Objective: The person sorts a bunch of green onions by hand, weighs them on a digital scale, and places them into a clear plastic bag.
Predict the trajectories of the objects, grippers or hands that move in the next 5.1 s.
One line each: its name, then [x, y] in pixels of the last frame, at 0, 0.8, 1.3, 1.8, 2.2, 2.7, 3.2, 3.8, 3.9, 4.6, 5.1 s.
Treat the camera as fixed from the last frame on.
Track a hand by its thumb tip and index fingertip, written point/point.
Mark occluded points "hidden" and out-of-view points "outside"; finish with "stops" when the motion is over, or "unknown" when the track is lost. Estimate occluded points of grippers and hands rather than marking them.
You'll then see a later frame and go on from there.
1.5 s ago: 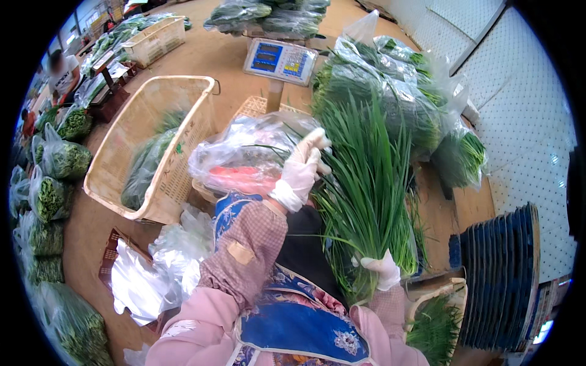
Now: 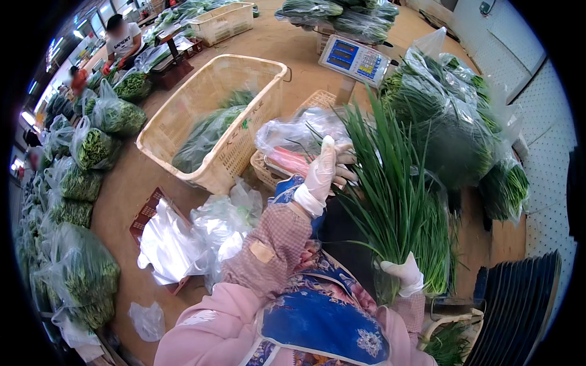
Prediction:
bunch of green onions: [389, 197] [386, 201] [384, 194] [408, 184] [419, 182] [419, 185] [421, 190] [421, 185] [423, 182] [403, 78] [282, 157]
clear plastic bag: [298, 139] [298, 139] [298, 139] [298, 139] [298, 139] [298, 139] [298, 139] [298, 139] [298, 139] [298, 139] [314, 147]
left hand: [327, 139]/[350, 149] [347, 161]/[350, 150] [330, 167]/[340, 146] [234, 196]/[235, 187] [250, 257]/[251, 260] [251, 254]/[252, 257] [253, 248]/[253, 252] [255, 248]/[256, 252] [258, 247]/[255, 249] [289, 140]/[259, 117] [238, 142]/[243, 136]
right hand: [384, 265]/[383, 250] [381, 264]/[381, 250] [381, 259]/[380, 242] [404, 242]/[408, 224] [411, 234]/[413, 220] [411, 240]/[411, 227] [410, 244]/[410, 228] [406, 238]/[406, 231] [412, 235]/[412, 227] [374, 123]/[379, 110] [332, 173]/[329, 160]

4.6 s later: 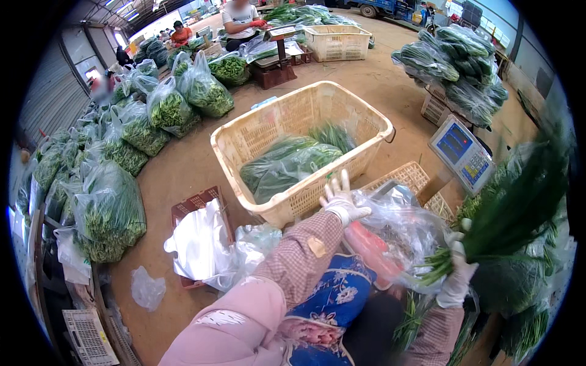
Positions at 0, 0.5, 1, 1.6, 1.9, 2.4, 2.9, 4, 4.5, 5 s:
bunch of green onions: [508, 212] [350, 219] [399, 231] stops
bunch of green onions: hidden hidden hidden hidden hidden hidden hidden [428, 336] [431, 336] [440, 339]
clear plastic bag: [398, 236] [387, 222] [385, 225] [383, 231] stops
left hand: [366, 210]/[346, 172] [314, 190]/[321, 186] [329, 203]/[305, 177] [282, 252]/[280, 241] [324, 264]/[326, 247] outside outside stops
right hand: [458, 248]/[468, 232] [390, 259]/[394, 244] [417, 228]/[417, 222] [444, 315]/[441, 310] [416, 348]/[425, 345] [389, 357]/[396, 356] [373, 365]/[383, 360] [396, 365]/outside outside outside

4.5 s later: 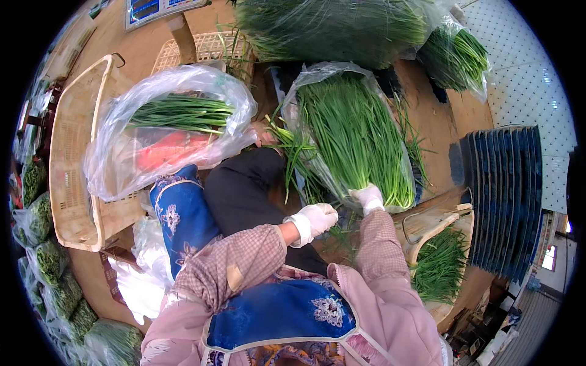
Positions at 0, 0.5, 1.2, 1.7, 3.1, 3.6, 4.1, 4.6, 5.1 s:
bunch of green onions: [346, 137] [357, 132] [362, 142] [329, 136] [352, 145] [354, 149] [381, 171] [381, 183] [384, 183]
left hand: [336, 218]/[335, 218] [336, 218]/[335, 218] [352, 188]/[326, 175] [323, 164]/[328, 178] [339, 179]/[335, 182] [340, 202]/[340, 194] [323, 240]/[333, 222] [315, 251]/[326, 233] [316, 250]/[328, 234]
right hand: [351, 193]/[362, 188] [374, 182]/[380, 177] [336, 191]/[337, 189] [350, 169]/[338, 178] [346, 179]/[329, 176] [365, 181]/[355, 188] [454, 150]/[445, 148] [474, 193]/[470, 190] [460, 252]/[472, 252]

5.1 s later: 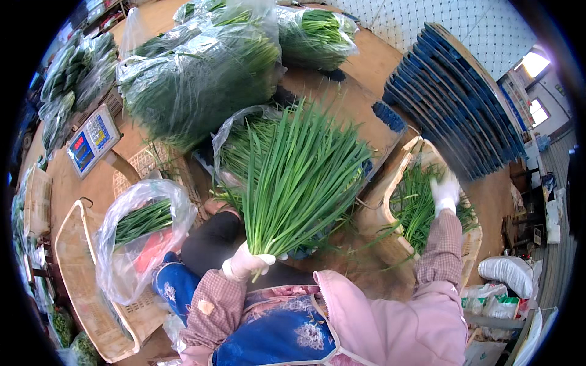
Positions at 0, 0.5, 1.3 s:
bunch of green onions: [291, 181] [284, 185] [273, 166]
left hand: [271, 261]/[278, 245] [270, 262]/[278, 245] [287, 224]/[284, 209]
right hand: [431, 180]/[443, 171] [356, 134]/[345, 122] [324, 197]/[317, 196]

